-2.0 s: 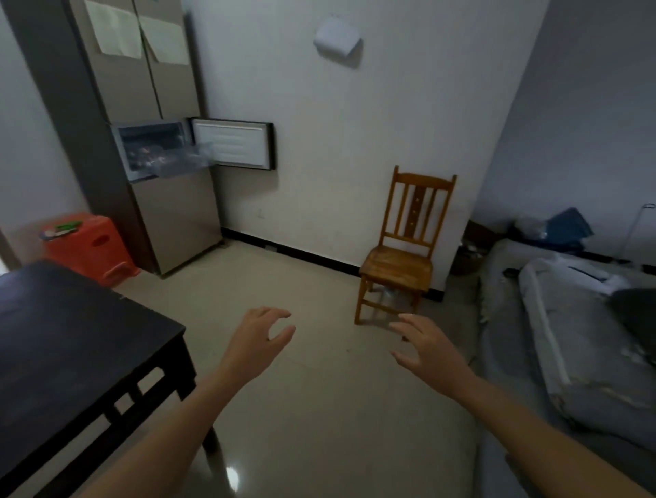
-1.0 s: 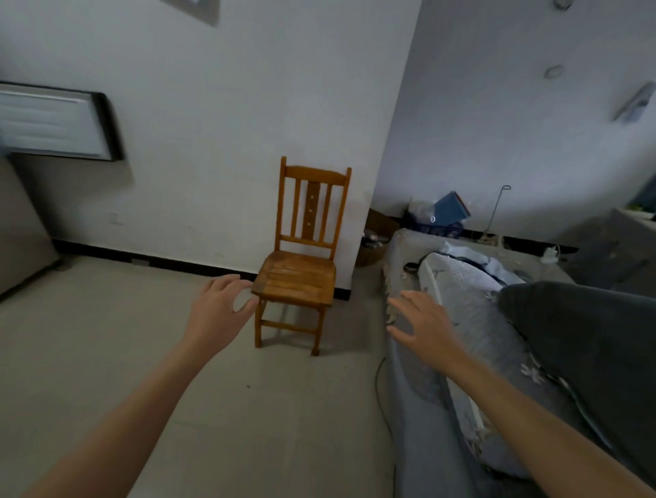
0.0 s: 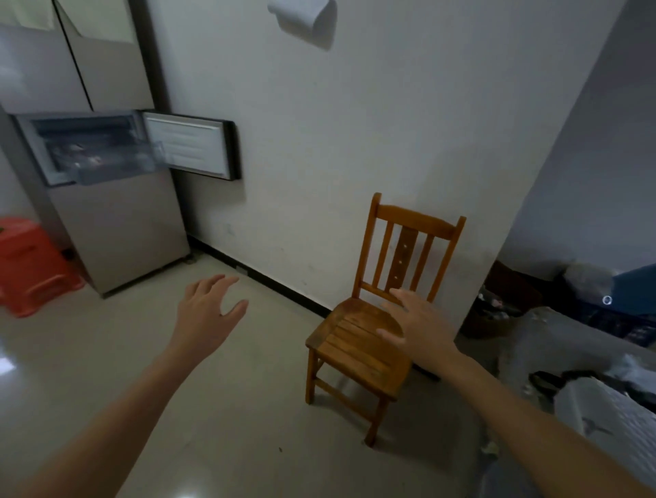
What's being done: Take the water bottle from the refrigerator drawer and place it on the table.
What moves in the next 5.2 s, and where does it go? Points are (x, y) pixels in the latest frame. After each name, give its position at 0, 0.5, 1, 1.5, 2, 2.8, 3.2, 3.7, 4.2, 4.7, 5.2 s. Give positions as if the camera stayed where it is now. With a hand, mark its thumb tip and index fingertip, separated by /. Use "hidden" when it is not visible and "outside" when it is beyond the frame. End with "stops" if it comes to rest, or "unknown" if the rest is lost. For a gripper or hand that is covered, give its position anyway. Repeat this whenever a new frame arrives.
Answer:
left hand: (242, 302)/(233, 277) (225, 226)/(214, 209) (214, 200)/(200, 187) (174, 212)/(161, 202) (126, 177)/(113, 173) (131, 149)/(119, 152) (109, 159)/(98, 161) (82, 148)/(74, 151) (94, 140)/(87, 147) (97, 140)/(93, 150) (95, 160)/(84, 157)
right hand: (375, 325)/(376, 294) (339, 236)/(339, 220) (299, 201)/(296, 188) (256, 205)/(250, 190) (206, 179)/(201, 170) (187, 160)/(181, 149) (166, 165)/(159, 155) (127, 149)/(122, 141) (130, 142)/(131, 144) (128, 146)/(125, 143) (132, 156)/(135, 152)

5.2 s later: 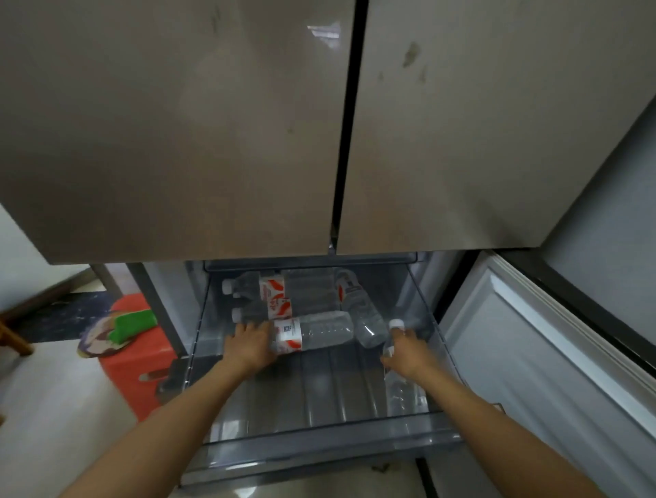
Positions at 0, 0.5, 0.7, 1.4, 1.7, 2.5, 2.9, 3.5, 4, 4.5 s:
clear water bottle with red and white label: (304, 333) (307, 340) (307, 341) (286, 365) (284, 364) (275, 346) (240, 343) outside hidden hidden
clear water bottle with red and white label: (403, 376) (402, 378) (401, 378) (394, 355) (387, 364) (385, 364) (384, 363) outside outside outside
left hand: (283, 349)/(271, 319) (259, 356)/(266, 327) (264, 365)/(269, 331) (299, 330)/(295, 308) (299, 356)/(283, 321) (286, 357)/(256, 308) (251, 345)/(186, 300) unknown
right hand: (380, 358)/(392, 329) (381, 361)/(401, 330) (383, 361)/(400, 330) (380, 357)/(421, 291) (373, 371)/(389, 306) (367, 371)/(386, 303) (361, 364)/(382, 295) outside/(145, 378) outside outside

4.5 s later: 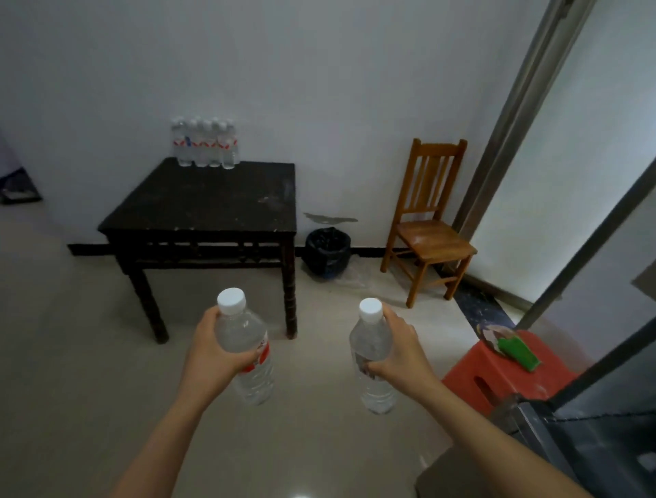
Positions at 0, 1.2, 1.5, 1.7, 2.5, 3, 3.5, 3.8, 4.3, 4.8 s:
clear water bottle with red and white label: (246, 347) outside outside outside outside outside outside outside outside (80, 134)
clear water bottle with red and white label: (374, 356) outside outside outside outside outside outside outside (34, 153) (122, 156)
left hand: (268, 353)/(238, 309) outside outside outside outside outside outside outside outside (81, 133)/(73, 118)
right hand: (354, 366)/(368, 306) outside outside outside outside outside outside outside (13, 143)/(37, 123) (107, 147)/(128, 130)

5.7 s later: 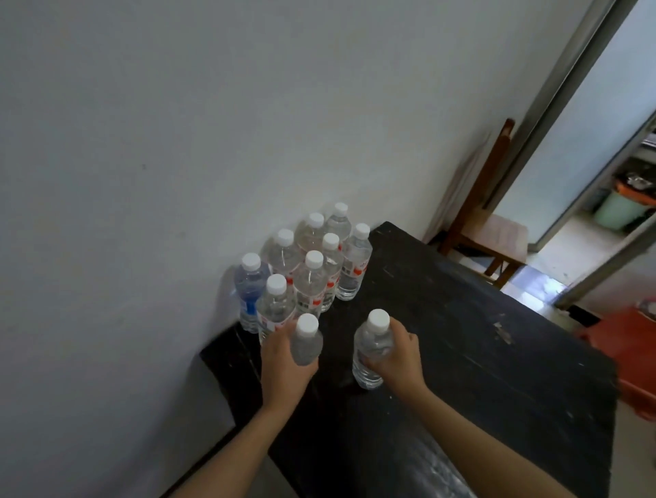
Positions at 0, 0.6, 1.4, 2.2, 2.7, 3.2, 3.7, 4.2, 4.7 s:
clear water bottle with red and white label: (372, 351) (329, 315) (331, 317) (331, 317) (331, 317) (331, 317) (331, 317) hidden hidden
left hand: (323, 353)/(302, 324) (319, 346)/(292, 311) (311, 365)/(279, 325) (256, 445)/(231, 403) (208, 467)/(203, 404) outside unknown
right hand: (357, 351)/(374, 324) (309, 316)/(327, 288) (342, 346)/(362, 299) (366, 441)/(384, 377) outside/(386, 478) outside unknown

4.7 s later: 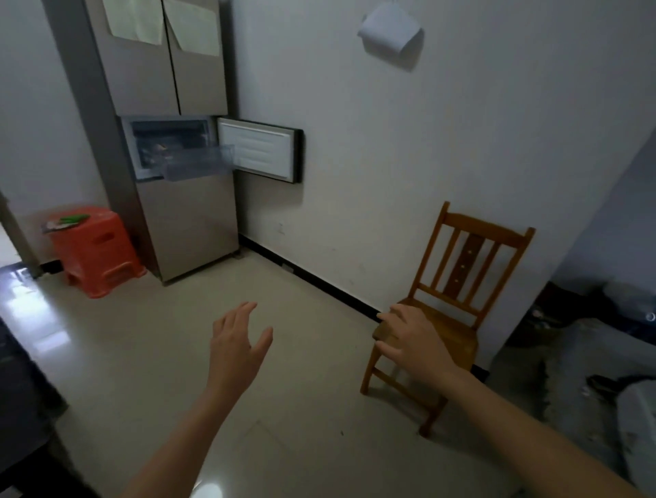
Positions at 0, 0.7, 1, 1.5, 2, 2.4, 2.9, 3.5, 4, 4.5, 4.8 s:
left hand: (272, 327)/(253, 309) (324, 241)/(311, 226) (316, 236)/(304, 223) (270, 204)/(259, 192) (259, 186)/(249, 177) (257, 165)/(249, 157) (231, 166)/(223, 159) (208, 162)/(201, 157) (211, 149)/(203, 146) (197, 150)/(191, 147) (184, 139)/(179, 137)
right hand: (374, 336)/(376, 306) (396, 256)/(394, 241) (386, 243)/(382, 231) (333, 200)/(331, 188) (311, 183)/(309, 174) (301, 172)/(298, 160) (272, 162)/(267, 155) (240, 152)/(236, 144) (232, 141)/(227, 136) (215, 141)/(210, 138) (203, 140)/(199, 135)

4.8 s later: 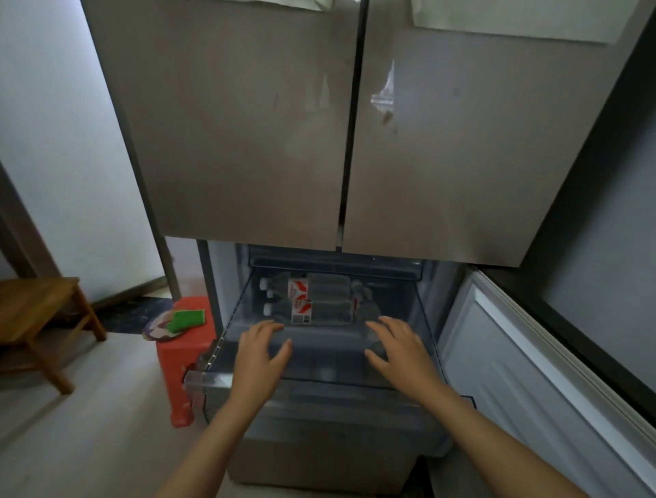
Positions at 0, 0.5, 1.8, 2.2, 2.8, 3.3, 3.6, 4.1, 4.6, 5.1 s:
clear water bottle with red and white label: (306, 286) (306, 286) (344, 314) (358, 323) (358, 319) (356, 320) (357, 329) (349, 322) (234, 276) (106, 448)
clear water bottle with red and white label: (310, 311) (310, 311) (303, 314) (309, 316) (311, 318) (297, 341) (297, 340) (280, 326) (64, 333) outside
left hand: (287, 339)/(283, 323) (272, 326)/(269, 319) (286, 325)/(278, 302) (276, 322)/(275, 304) (287, 313)/(283, 300) (296, 323)/(296, 293) (316, 346)/(272, 302) (293, 329)/(262, 303) (64, 333)/(2, 314) outside
right hand: (363, 346)/(365, 316) (330, 322)/(333, 297) (350, 338)/(360, 302) (356, 348)/(371, 313) (354, 345)/(372, 312) (352, 345)/(369, 311) (350, 353)/(366, 315) (340, 348)/(354, 306) (221, 321)/(226, 262) (121, 493)/(88, 434)

